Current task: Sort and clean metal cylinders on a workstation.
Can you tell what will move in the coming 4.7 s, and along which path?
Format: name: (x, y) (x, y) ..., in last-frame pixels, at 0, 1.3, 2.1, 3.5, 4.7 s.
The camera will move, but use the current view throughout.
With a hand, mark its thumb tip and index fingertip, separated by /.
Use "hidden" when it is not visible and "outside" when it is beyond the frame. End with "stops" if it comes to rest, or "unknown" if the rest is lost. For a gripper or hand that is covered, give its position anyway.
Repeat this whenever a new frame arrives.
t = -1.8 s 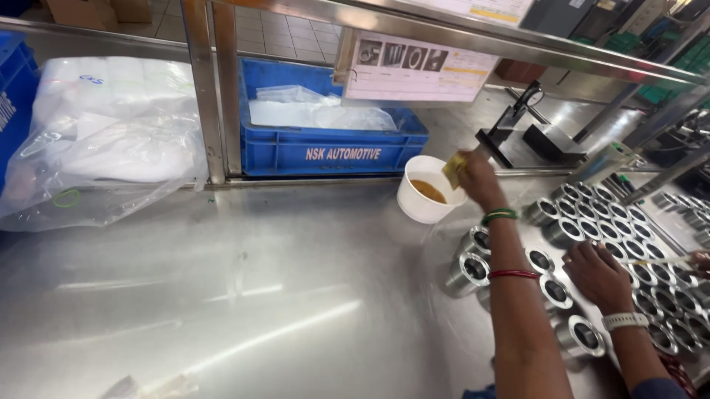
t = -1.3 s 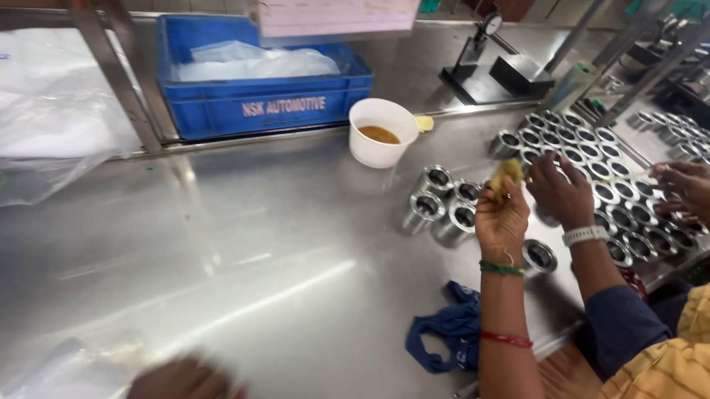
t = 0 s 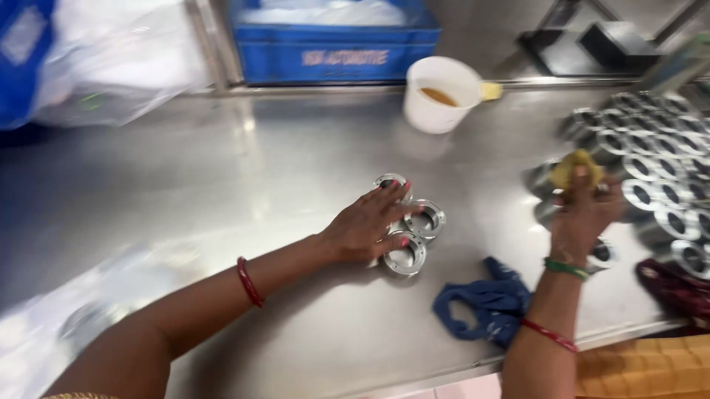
yellow wiping cloth: (576, 171) (403, 319) (285, 331) (439, 342) (458, 352)
steel cylinder: (390, 187) (324, 222) (276, 335) (251, 200) (225, 208)
steel cylinder: (404, 254) (332, 296) (332, 296) (332, 296) (262, 182)
steel cylinder: (424, 218) (343, 259) (343, 259) (343, 259) (300, 214)
left hand: (401, 238)/(411, 204) (251, 255)/(260, 209) (288, 376)/(293, 304) (328, 256)/(353, 227) (317, 232)/(311, 194)
right hand: (585, 169)/(592, 171) (394, 328)/(406, 284) (321, 341)/(319, 273) (435, 344)/(472, 314) (466, 353)/(493, 318)

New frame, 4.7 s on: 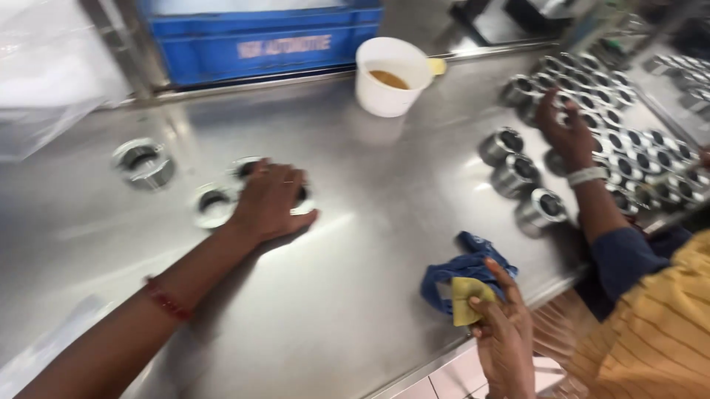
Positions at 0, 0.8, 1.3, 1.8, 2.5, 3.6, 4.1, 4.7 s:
yellow wiping cloth: (470, 300) (493, 240) (501, 188) (479, 191) (352, 332) hidden (459, 314) (383, 298)
steel cylinder: (214, 206) (83, 217) stops
steel cylinder: (248, 173) (86, 154) stops
steel cylinder: (297, 199) (145, 174) stops
steel cylinder: (541, 211) (464, 210) (314, 230) (284, 266) (307, 386) (193, 206) stops
steel cylinder: (516, 175) (516, 175) (464, 194) (432, 220) (432, 220) (382, 345) (256, 204) (256, 204)
steel cylinder: (501, 146) (501, 146) (501, 146) (501, 146) (501, 146) (501, 146) (395, 198) (391, 310)
left hand: (315, 215)/(301, 179) (261, 230)/(267, 188) (312, 261)/(333, 213) (304, 267)/(295, 243) (345, 390)/(339, 309) (394, 371)/(391, 300) (388, 229)/(396, 179) (396, 354)/(403, 287)
right hand: (479, 299)/(495, 265) (483, 207)/(490, 205) (492, 170)/(498, 164) (477, 162)/(473, 152) (352, 344)/(330, 286) (409, 335)/(396, 271) (471, 315)/(471, 297) (412, 319)/(404, 260)

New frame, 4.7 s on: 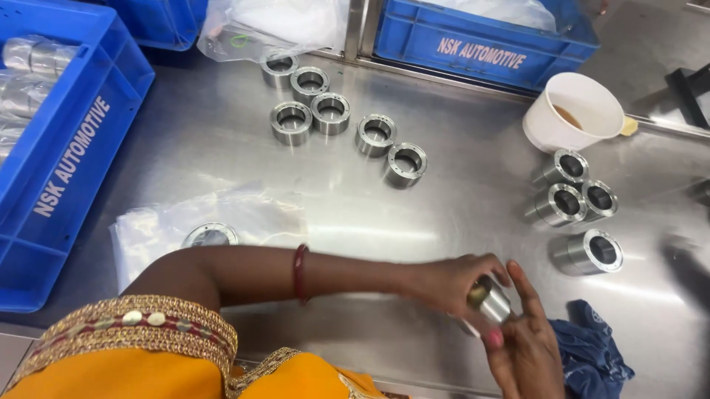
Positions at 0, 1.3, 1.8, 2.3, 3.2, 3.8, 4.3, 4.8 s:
yellow wiping cloth: (478, 294) (565, 350) (538, 332) (568, 347) (557, 117) (627, 134) (464, 259) (496, 290)
steel cylinder: (376, 134) (370, 106) (345, 77) stops
steel cylinder: (405, 165) (382, 136) (341, 114) stops
steel cylinder: (488, 301) (429, 138) (375, 101) stops
steel cylinder: (564, 170) (564, 170) (564, 170) (556, 170) (431, 229) (430, 224) (431, 263) (395, 233)
steel cylinder: (558, 205) (558, 205) (558, 205) (560, 211) (432, 270) stops
steel cylinder: (597, 201) (597, 201) (597, 201) (589, 203) (490, 242) stops
left hand: (479, 339)/(512, 286) (438, 154)/(419, 118) (488, 150)/(500, 116) (571, 235)/(578, 203) (377, 233)/(388, 200) (409, 258)/(454, 220) (436, 242)/(431, 264) (399, 262)/(408, 215)
right hand: (501, 324)/(513, 272) (582, 368)/(596, 336) (551, 342)/(566, 338) (591, 354)/(605, 353) (567, 113)/(571, 103) (630, 143)/(627, 131) (460, 270)/(469, 234) (496, 297)/(504, 267)

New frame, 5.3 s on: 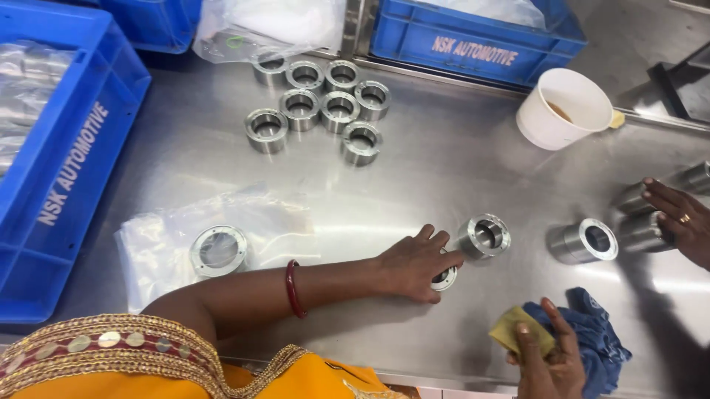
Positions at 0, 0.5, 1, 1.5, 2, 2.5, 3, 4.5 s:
yellow wiping cloth: (519, 330) (474, 304) (540, 333) (497, 302) (538, 361) (510, 383) (442, 281) (517, 312)
steel cylinder: (443, 273) (460, 288) (416, 138) stops
steel cylinder: (484, 236) (484, 236) (487, 243) (496, 293) (444, 137) (466, 110) stops
steel cylinder: (584, 242) (584, 242) (584, 242) (584, 242) (584, 242) (584, 242) (584, 242) (522, 298)
steel cylinder: hidden (565, 175) (565, 175) (565, 175) (565, 175) (550, 212) (476, 280) (466, 162)
left hand: (438, 302)/(456, 264) (450, 321)/(466, 268) (476, 277)/(496, 238) (469, 325)/(491, 279) (457, 164)/(462, 148) (524, 235)/(549, 211) (464, 296)/(460, 274) (490, 332)/(516, 280)
right hand: (521, 328)/(542, 305) (479, 314)/(483, 263) (545, 330)/(557, 312) (502, 324)/(510, 279) (554, 371)/(574, 351) (553, 360)/(594, 348) (474, 303)/(492, 251) (511, 326)/(523, 275)

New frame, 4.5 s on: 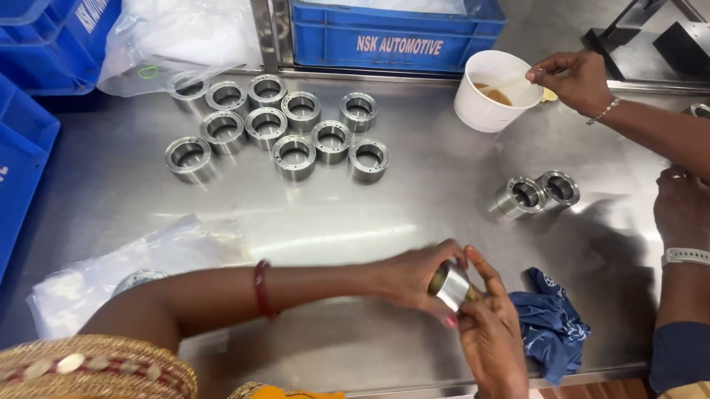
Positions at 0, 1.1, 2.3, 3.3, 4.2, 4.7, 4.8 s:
yellow wiping cloth: (472, 295) (457, 321) (366, 300) (470, 322) (446, 279) (417, 166) (417, 158)
steel cylinder: (451, 286) (377, 151) stops
steel cylinder: (518, 197) (445, 305) (212, 191) (215, 191) (180, 189) stops
steel cylinder: (556, 190) (556, 190) (365, 287) (270, 209) (227, 177) stops
left hand: (444, 321)/(463, 264) (453, 325)/(458, 268) (394, 279)/(384, 269) (287, 229)/(282, 189) (275, 275)/(259, 276) (237, 326)/(220, 295) (229, 315)/(216, 303)
right hand: (466, 310)/(473, 257) (467, 310)/(477, 254) (407, 301)/(427, 254) (508, 328)/(509, 312) (502, 276)/(509, 244) (484, 170)/(485, 147) (494, 165)/(507, 143)

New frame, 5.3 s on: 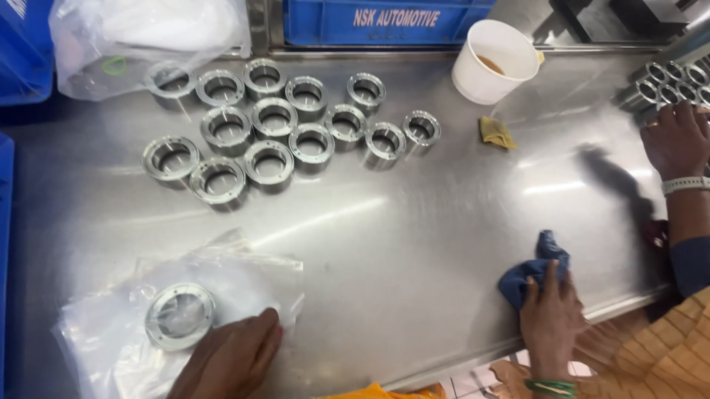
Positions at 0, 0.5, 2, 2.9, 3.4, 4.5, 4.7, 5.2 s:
blue patterned rag: (535, 272) (474, 265) stops
steel cylinder: (420, 131) (420, 131) (420, 131) (274, 309) (311, 320) (281, 240) stops
steel cylinder: (384, 144) (384, 144) (384, 144) (384, 144) (384, 144) (372, 169) (372, 196) (304, 322)
small clear plastic bag: hidden hidden hidden (243, 319) (334, 315) (279, 246) stops
small clear plastic bag: hidden hidden hidden hidden hidden (279, 320) (295, 343) (292, 333)
left hand: (271, 328)/(271, 326) (290, 327)/(270, 325) (279, 301)/(269, 303) (259, 310)/(248, 311) (318, 326)/(301, 286) (285, 333)/(281, 332) (308, 334)/(293, 332) (281, 309)/(274, 313)
right hand: (531, 277)/(556, 261) (481, 195)/(503, 168) (423, 157)/(440, 105) (292, 298)/(307, 269) (338, 307)/(330, 275) (357, 167)/(373, 140) (357, 213)/(378, 165) (311, 308)/(327, 267)

